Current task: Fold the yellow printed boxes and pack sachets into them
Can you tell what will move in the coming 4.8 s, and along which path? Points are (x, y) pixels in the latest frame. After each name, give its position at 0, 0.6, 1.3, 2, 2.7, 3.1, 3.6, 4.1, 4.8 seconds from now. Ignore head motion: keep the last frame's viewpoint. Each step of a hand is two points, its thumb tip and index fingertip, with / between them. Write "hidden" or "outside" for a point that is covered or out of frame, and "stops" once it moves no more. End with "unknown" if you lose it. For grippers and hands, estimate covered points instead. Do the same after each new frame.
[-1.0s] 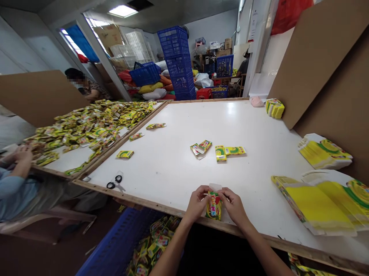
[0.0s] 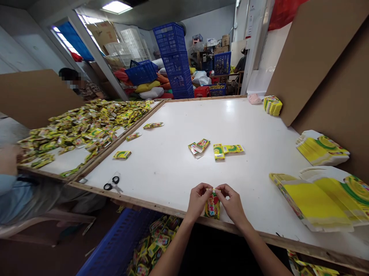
small yellow printed box: (213, 205) (201, 201) hidden hidden hidden hidden hidden hidden hidden
small yellow printed box: (219, 152) (219, 152) (210, 165) (214, 200) (216, 206) (216, 205) (211, 203) hidden hidden
small yellow printed box: (234, 150) (234, 150) (234, 150) (234, 150) (234, 150) (234, 150) (234, 150) (231, 149) (210, 196)
left hand: (213, 189)/(212, 190) (198, 194)/(199, 192) (188, 195)/(186, 186) (213, 199)/(208, 185) (215, 195)/(215, 192) (216, 190)/(215, 190) (208, 193)/(207, 188) (156, 207)/(155, 202) (213, 196)/(207, 182)
right hand: (215, 190)/(215, 193) (215, 185)/(212, 185) (217, 165)/(212, 164) (220, 195)/(218, 189) (219, 194)/(216, 194) (218, 189)/(217, 192) (221, 187)/(219, 186) (237, 144)/(238, 142) (226, 187)/(226, 181)

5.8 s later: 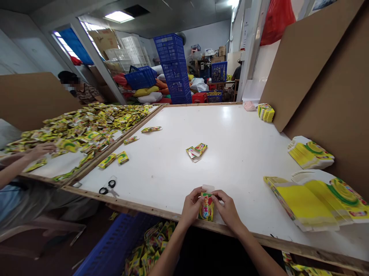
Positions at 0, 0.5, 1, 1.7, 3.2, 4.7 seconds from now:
small yellow printed box: (207, 205) (206, 207) (206, 207) (162, 227) hidden hidden
small yellow printed box: (199, 150) (199, 150) (199, 150) (199, 150) (202, 202) (203, 207)
left hand: (207, 198)/(207, 192) (205, 196)/(206, 195) (205, 193)/(205, 193) (167, 211)/(167, 215) (203, 195)/(201, 188) (205, 196)/(205, 194)

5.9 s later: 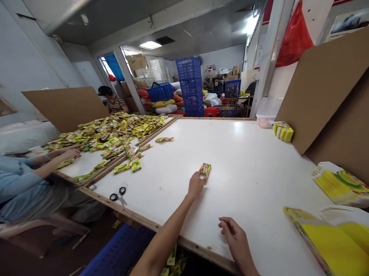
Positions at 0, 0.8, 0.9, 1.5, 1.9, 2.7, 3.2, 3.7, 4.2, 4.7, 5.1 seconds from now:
small yellow printed box: (205, 171) (221, 224) (220, 226) (217, 235) (218, 235) (206, 232) hidden hidden hidden hidden hidden
small yellow printed box: hidden hidden hidden hidden (170, 159) (170, 159) (170, 159) (174, 158) (202, 176) (224, 229) (234, 237)
left hand: (206, 178)/(204, 173) (217, 217)/(213, 207) (217, 221)/(213, 210) (216, 223)/(216, 216) (217, 218)/(216, 216) (200, 220)/(202, 218) (166, 182)/(164, 179) (172, 161)/(170, 158) (195, 177)/(196, 175) (214, 219)/(215, 212) (233, 229)/(232, 223)
right hand: (223, 222)/(219, 222) (224, 220)/(227, 214) (222, 220)/(224, 215) (221, 221)/(217, 218) (220, 219)/(219, 219) (224, 224)/(221, 219) (220, 226)/(217, 227) (216, 220)/(214, 226) (224, 212)/(222, 212) (224, 220)/(227, 215) (238, 226)/(232, 224)

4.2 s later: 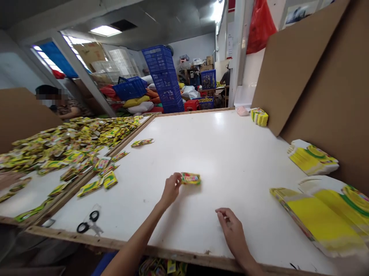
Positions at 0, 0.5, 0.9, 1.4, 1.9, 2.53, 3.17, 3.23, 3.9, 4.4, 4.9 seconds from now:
small yellow printed box: (190, 179) (222, 238) (233, 244) (232, 248) (233, 249) (220, 235) hidden hidden hidden hidden hidden
stack of flat yellow box blanks: (304, 218) (304, 218) (304, 218) (304, 218) (304, 218) (304, 218) (304, 208) (303, 211) (235, 225) (230, 231) (234, 239)
left hand: (183, 180)/(184, 177) (210, 224)/(209, 215) (230, 230)/(228, 223) (226, 229)/(223, 218) (227, 227)/(227, 225) (208, 223)/(204, 215) unknown
right hand: (219, 213)/(216, 213) (220, 223)/(222, 216) (235, 226)/(228, 224) (233, 226)/(229, 221) (232, 226)/(229, 227) (220, 238)/(215, 229) (303, 216)/(328, 202) (302, 216)/(324, 203) (251, 233)/(246, 208) (258, 228)/(246, 212) (258, 233)/(234, 232)

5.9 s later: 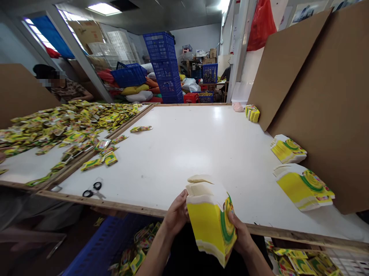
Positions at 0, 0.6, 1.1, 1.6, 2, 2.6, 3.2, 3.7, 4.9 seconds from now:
left hand: (191, 197)/(193, 194) (187, 189)/(183, 183) (190, 195)/(182, 192) (187, 187)/(181, 189) (188, 188)/(184, 189) (190, 195)/(195, 191) (195, 198)/(194, 200) (195, 195)/(189, 202) (198, 195)/(191, 199)
right hand: (228, 210)/(214, 209) (228, 217)/(218, 206) (229, 219)/(222, 204) (227, 224)/(216, 197) (225, 223)/(214, 194) (228, 224)/(217, 199) (227, 221)/(216, 194) (224, 221)/(216, 195) (213, 215)/(210, 191)

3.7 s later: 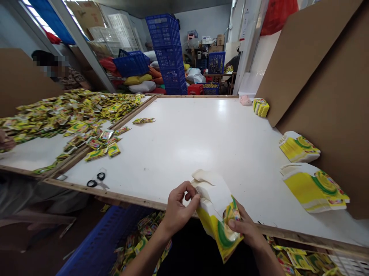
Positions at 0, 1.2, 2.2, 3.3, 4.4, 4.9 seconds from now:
stack of flat yellow box blanks: (219, 215) (215, 212) (215, 206) (228, 169) (219, 170) (214, 177)
left hand: (198, 192)/(192, 200) (201, 193)/(194, 197) (198, 184)/(194, 194) (209, 172)/(205, 181) (221, 187)/(221, 194) (225, 205)/(227, 208)
right hand: (230, 222)/(220, 193) (218, 215)/(214, 188) (219, 208)/(218, 185) (232, 165)/(233, 163) (225, 164)/(222, 164) (216, 166)/(218, 164)

